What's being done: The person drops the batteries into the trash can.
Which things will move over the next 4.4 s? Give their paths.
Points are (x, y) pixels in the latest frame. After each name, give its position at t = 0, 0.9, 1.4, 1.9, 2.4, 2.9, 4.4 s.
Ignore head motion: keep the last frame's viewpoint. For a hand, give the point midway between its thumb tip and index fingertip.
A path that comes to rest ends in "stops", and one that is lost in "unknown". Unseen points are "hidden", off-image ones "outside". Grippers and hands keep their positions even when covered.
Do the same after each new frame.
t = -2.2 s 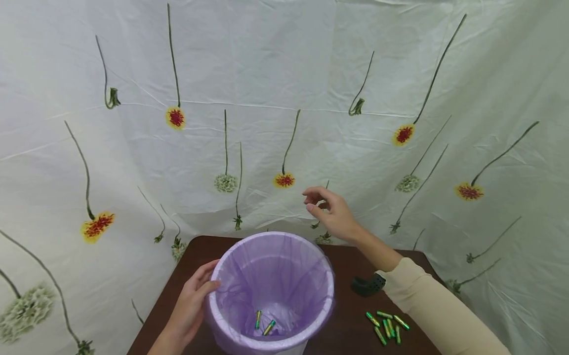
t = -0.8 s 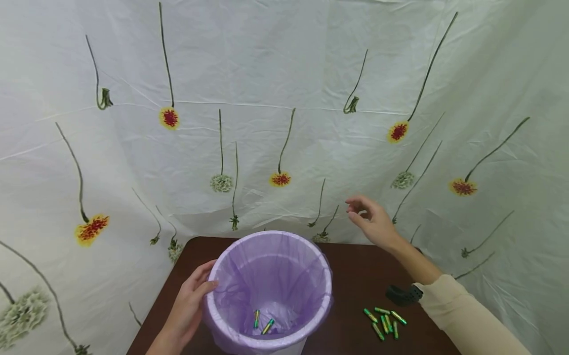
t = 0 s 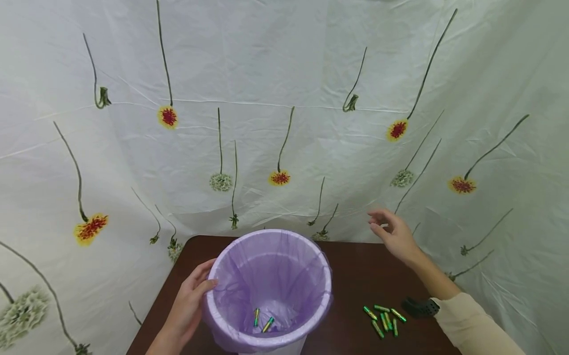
green and gold battery: (398, 316) (398, 316) (398, 316) (398, 316) (398, 316) (398, 316) (405, 304)
right hand: (357, 218) (372, 237) (379, 253) (381, 265) (386, 279) (391, 302) (395, 303)

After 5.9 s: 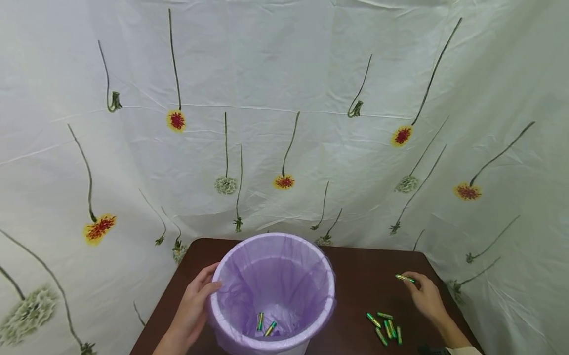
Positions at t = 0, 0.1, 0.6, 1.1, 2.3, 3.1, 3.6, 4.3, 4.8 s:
green and gold battery: (405, 279) (405, 276) (391, 263) (372, 245) (332, 226) (301, 222) (288, 221) hidden hidden
right hand: (392, 277) (390, 275) (377, 261) (358, 243) (317, 227) (286, 224) (274, 221) (285, 221) (300, 229)

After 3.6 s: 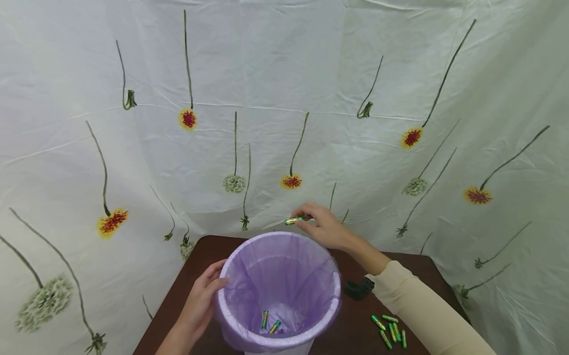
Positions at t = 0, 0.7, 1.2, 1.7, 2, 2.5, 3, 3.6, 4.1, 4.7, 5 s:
right hand: (282, 220) (292, 220) (307, 229) (321, 230) (330, 231) (343, 237) (351, 247) (362, 257) (369, 263) (375, 275) (378, 281)

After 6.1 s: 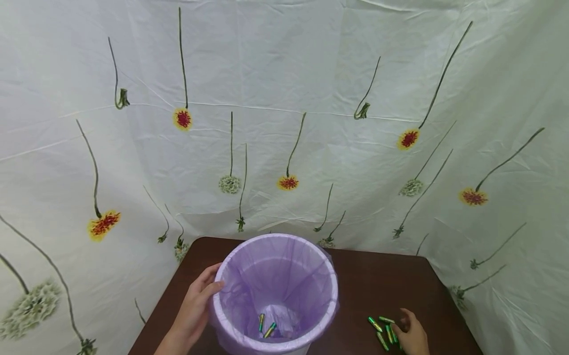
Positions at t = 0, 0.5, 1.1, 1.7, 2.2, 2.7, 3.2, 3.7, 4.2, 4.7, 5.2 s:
green and gold battery: (393, 333) (393, 333) (393, 333) (398, 332) (397, 329) (400, 322) (404, 316) (402, 304) (396, 292) (395, 282) (389, 270)
right hand: (384, 316) (386, 323) (385, 327) (384, 331) (384, 328) (385, 320) (385, 310) (383, 298) (379, 288) (375, 277) (369, 265)

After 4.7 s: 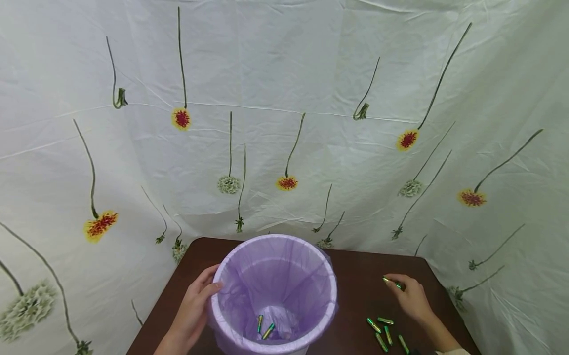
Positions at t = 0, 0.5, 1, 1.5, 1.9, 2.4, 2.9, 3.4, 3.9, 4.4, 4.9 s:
green and gold battery: (394, 283) (388, 271) (377, 255) (348, 242) (326, 241) (308, 237) (299, 236) (268, 312) stops
right hand: (373, 278) (368, 266) (356, 252) (327, 242) (305, 242) (287, 238) (277, 238) (276, 236) (292, 239) (306, 240) (321, 244)

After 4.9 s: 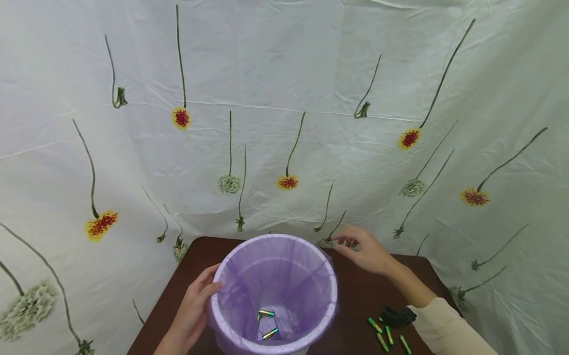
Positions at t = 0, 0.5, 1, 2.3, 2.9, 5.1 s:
right hand: (322, 244) (334, 250) (346, 257) (371, 281) (387, 307) (391, 336)

